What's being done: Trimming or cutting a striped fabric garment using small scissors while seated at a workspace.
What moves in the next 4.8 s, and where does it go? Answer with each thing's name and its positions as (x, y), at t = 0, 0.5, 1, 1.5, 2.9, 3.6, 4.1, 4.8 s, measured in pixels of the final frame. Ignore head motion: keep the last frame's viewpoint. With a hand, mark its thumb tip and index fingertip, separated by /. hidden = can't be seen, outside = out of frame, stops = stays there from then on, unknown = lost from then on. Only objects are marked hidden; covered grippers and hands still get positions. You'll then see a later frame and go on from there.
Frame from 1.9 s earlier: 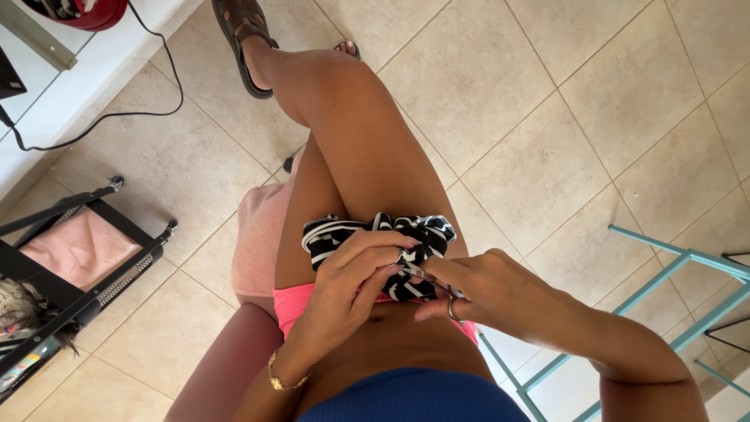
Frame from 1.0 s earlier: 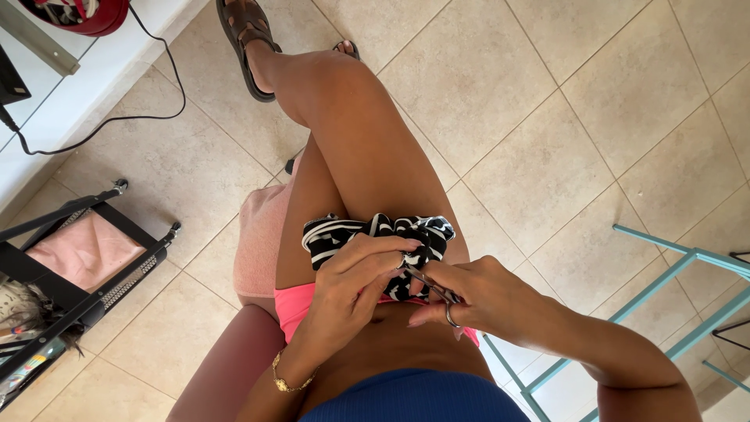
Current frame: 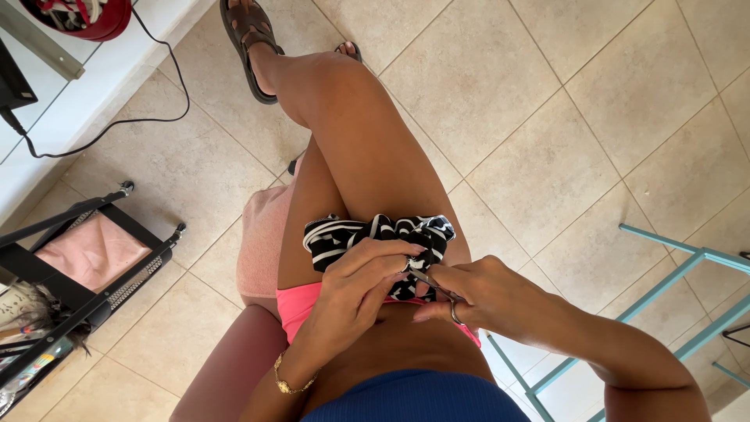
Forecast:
small metal scissors: (435, 285) (445, 292) (437, 292) (444, 300) (459, 242) (454, 274) (429, 281) (432, 275)
left hand: (394, 267)/(411, 267) (395, 265)/(410, 266) (390, 264)/(413, 267) (387, 262)/(406, 263) (386, 267)/(399, 266) (389, 261)/(390, 256) (390, 260)/(395, 255) (394, 262)/(401, 261)
right hand: (424, 318)/(433, 297) (435, 326)/(436, 307) (416, 339)/(426, 311) (421, 339)/(425, 318) (422, 255)/(433, 256) (417, 321)/(435, 290) (409, 309)/(444, 291) (414, 297)/(448, 287)

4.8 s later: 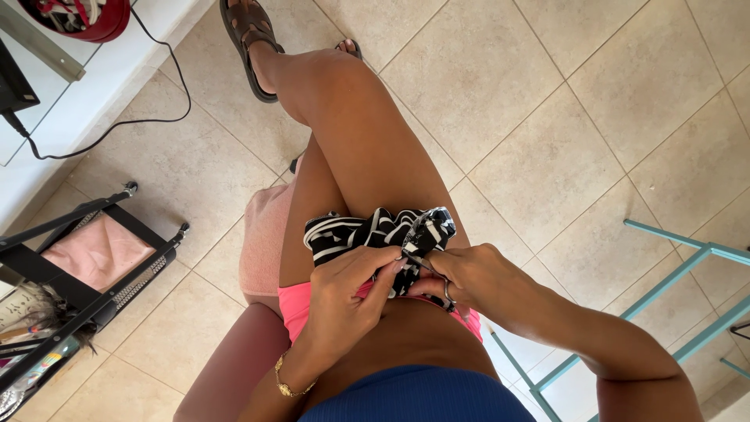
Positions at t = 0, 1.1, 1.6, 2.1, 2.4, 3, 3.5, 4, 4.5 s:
small metal scissors: (432, 272) (463, 233) (477, 239) (432, 280) (432, 278) (435, 277) (436, 279) (438, 279) (442, 280)
right hand: (415, 295)/(448, 284) (428, 245)/(433, 240) (429, 278)/(443, 257) (410, 315)/(441, 296) (410, 310)/(442, 292) (416, 314)/(451, 299) (413, 315)/(449, 301) (416, 315)/(449, 303) (436, 304)/(453, 302)

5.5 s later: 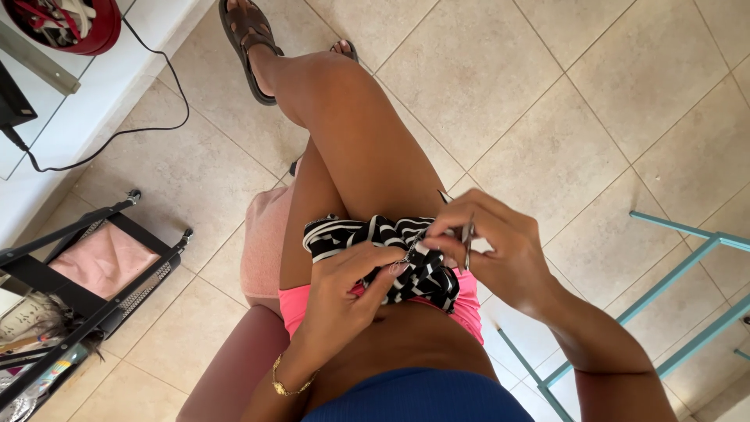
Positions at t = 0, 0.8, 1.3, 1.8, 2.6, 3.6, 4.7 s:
small metal scissors: (464, 232) (433, 285) (435, 286) (435, 285) (437, 286) (443, 287) (471, 247)
right hand: (426, 239)/(433, 240) (415, 330)/(436, 308) (416, 328)/(434, 307) (418, 323)/(436, 304) (420, 326)/(435, 308) (433, 315)/(435, 305) (431, 283)/(420, 230)

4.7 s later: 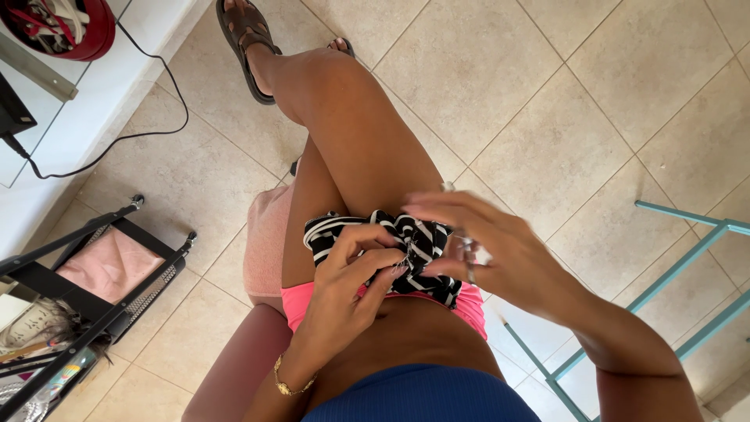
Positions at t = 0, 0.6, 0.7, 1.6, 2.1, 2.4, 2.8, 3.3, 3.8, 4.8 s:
small metal scissors: (464, 240) (449, 243) (448, 249) (423, 290) (428, 286) (432, 282) (432, 281) (434, 284) stops
left hand: (394, 264)/(403, 259) (408, 271)/(397, 257) (404, 266)/(403, 258) (386, 254)/(399, 258) (390, 254)/(402, 260) stops
right hand: (425, 278)/(412, 226) (421, 259)/(416, 256) (420, 262)/(415, 257) (406, 340)/(432, 315) (411, 329)/(433, 311) (409, 314)/(426, 309) (409, 313)/(413, 301) (411, 316)/(425, 310) (411, 316)/(424, 309) (409, 328)/(426, 315)

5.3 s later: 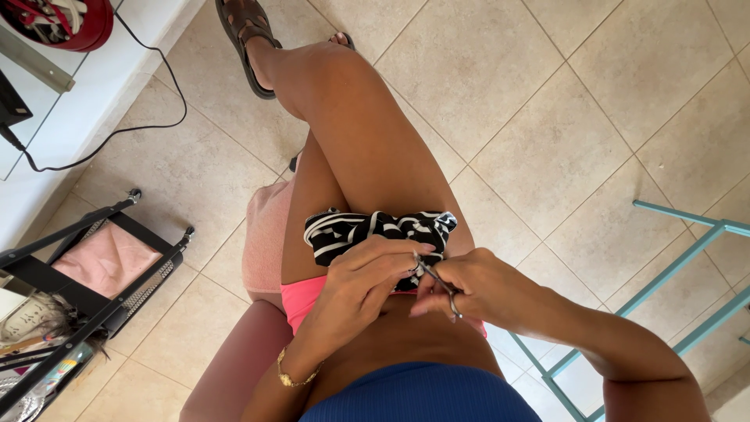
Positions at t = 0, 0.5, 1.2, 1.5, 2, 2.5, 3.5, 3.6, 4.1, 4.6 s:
small metal scissors: (438, 280) (456, 233) (459, 238) (457, 220) (448, 286) (432, 280) (438, 273) stops
left hand: (398, 263)/(417, 265) (392, 260)/(404, 259) (399, 258)/(407, 258) (391, 257)/(398, 258) (390, 251)/(398, 255) (390, 257)/(403, 251) (398, 259)/(409, 256) stops
right hand: (416, 310)/(426, 312) (418, 266)/(424, 245) (428, 251)/(426, 248) (423, 222)/(426, 213) (416, 320)/(430, 281) (413, 320)/(439, 290) (419, 297)/(445, 292) (419, 299)/(439, 293) (420, 316)/(435, 295) (421, 310)/(438, 297)

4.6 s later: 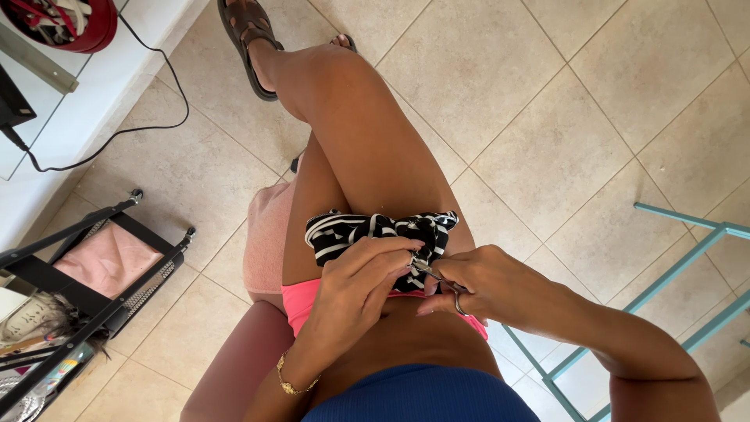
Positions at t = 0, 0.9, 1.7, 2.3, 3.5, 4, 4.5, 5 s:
small metal scissors: (443, 280) (451, 221) (451, 247) (468, 243) (427, 281) (428, 281) (432, 283) (465, 211)
left hand: (401, 263)/(411, 261) (390, 262)/(400, 256) (395, 268)/(398, 263) (385, 270)/(387, 273) (384, 266)/(392, 262) (387, 266)/(396, 267) (387, 265)/(401, 268) (387, 265)/(401, 262)
right hand: (422, 312)/(439, 299) (414, 270)/(404, 219) (423, 248)/(418, 251) (425, 307)/(426, 258) (419, 313)/(435, 284) (423, 319)/(433, 289) (436, 306)/(429, 301) (422, 281)/(409, 203)

